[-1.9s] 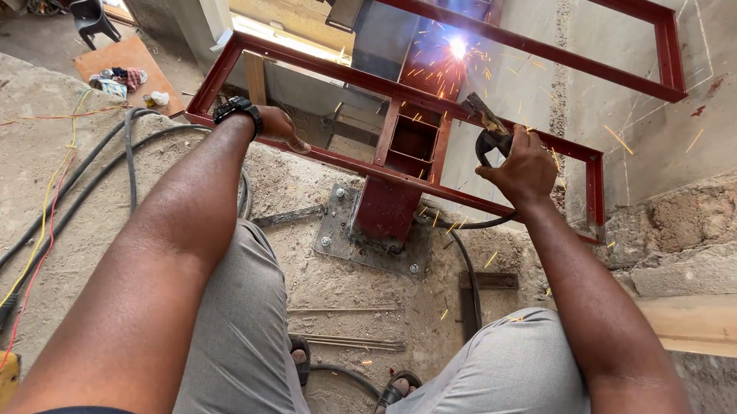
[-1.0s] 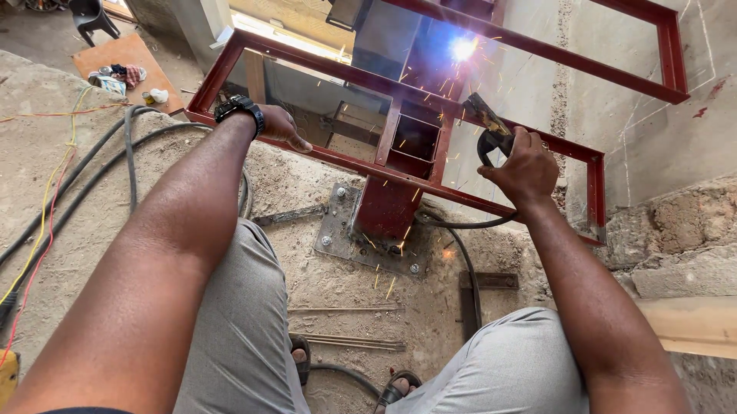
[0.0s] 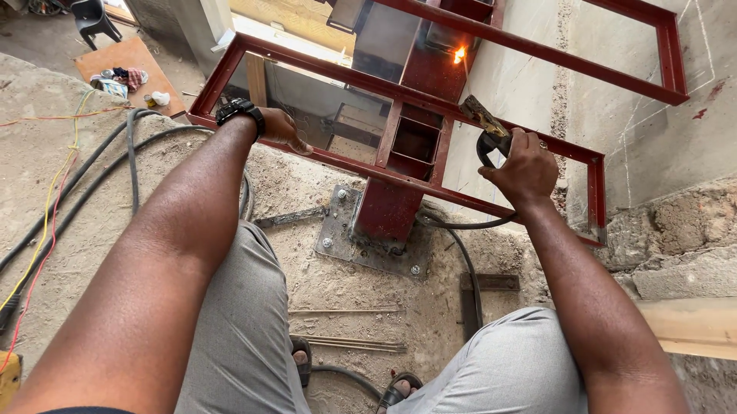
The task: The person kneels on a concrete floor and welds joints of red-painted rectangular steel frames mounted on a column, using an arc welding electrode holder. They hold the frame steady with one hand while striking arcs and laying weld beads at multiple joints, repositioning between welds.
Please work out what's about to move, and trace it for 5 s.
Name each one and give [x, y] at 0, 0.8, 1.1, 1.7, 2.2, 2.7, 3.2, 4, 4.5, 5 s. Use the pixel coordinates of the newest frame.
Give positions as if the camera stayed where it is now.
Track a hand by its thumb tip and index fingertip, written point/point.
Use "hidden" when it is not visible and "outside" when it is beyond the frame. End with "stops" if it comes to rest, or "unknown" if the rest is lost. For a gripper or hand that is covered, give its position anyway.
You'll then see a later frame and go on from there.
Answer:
black and brass welding electrode holder: [497, 133] [529, 123] [500, 130] [499, 129] [499, 129] [498, 129] [499, 129] [499, 129] [471, 140] [456, 140]
left hand: [307, 154]/[296, 139] [308, 157]/[298, 139] [309, 154]/[298, 135] [307, 154]/[299, 135] [308, 155]/[298, 136] [309, 156]/[300, 140] [312, 156]/[302, 136] [311, 156]/[304, 137] [312, 152]/[301, 132] [333, 154]/[321, 139]
right hand: [479, 170]/[516, 135] [495, 162]/[549, 136] [476, 171]/[520, 135] [476, 169]/[518, 133] [475, 170]/[516, 137] [474, 170]/[515, 137] [475, 169]/[514, 138] [475, 170]/[513, 143] [455, 189]/[487, 144] [447, 187]/[464, 158]

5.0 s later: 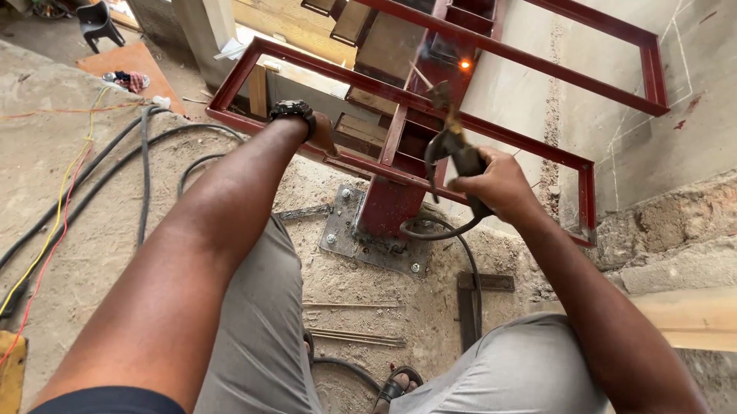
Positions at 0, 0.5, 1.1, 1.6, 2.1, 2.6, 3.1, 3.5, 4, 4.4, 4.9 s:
black and brass welding electrode holder: [459, 146] [450, 169] [387, 142] [385, 126] [401, 88] [420, 87] [424, 107] [430, 85] [433, 98] stops
left hand: [338, 155]/[327, 140] [271, 123]/[260, 104] [181, 256]/[172, 249] [222, 240]/[198, 224] [204, 246]/[179, 229] [209, 251]/[185, 235] stops
right hand: [449, 191]/[466, 164] [456, 212]/[469, 185] [395, 174]/[405, 163] [382, 150]/[398, 145] [393, 111]/[403, 108] [411, 109]/[422, 105] [421, 127]/[437, 112] [421, 105]/[431, 101] [427, 116]/[439, 107] [424, 112]/[432, 106] [428, 117]/[444, 112]

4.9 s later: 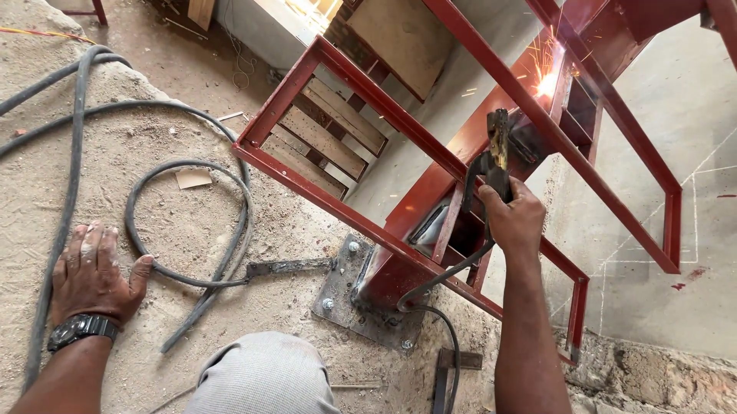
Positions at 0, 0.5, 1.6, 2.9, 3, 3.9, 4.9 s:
black and brass welding electrode holder: [499, 166] [500, 164] [498, 156] [481, 168] [469, 183] [513, 169] [514, 168]
right hand: [486, 190]/[496, 183] [486, 185]/[496, 174] [487, 196]/[502, 187] [499, 190]/[495, 168] [475, 208]/[477, 179] [494, 190]/[510, 183] [492, 187]/[511, 176]

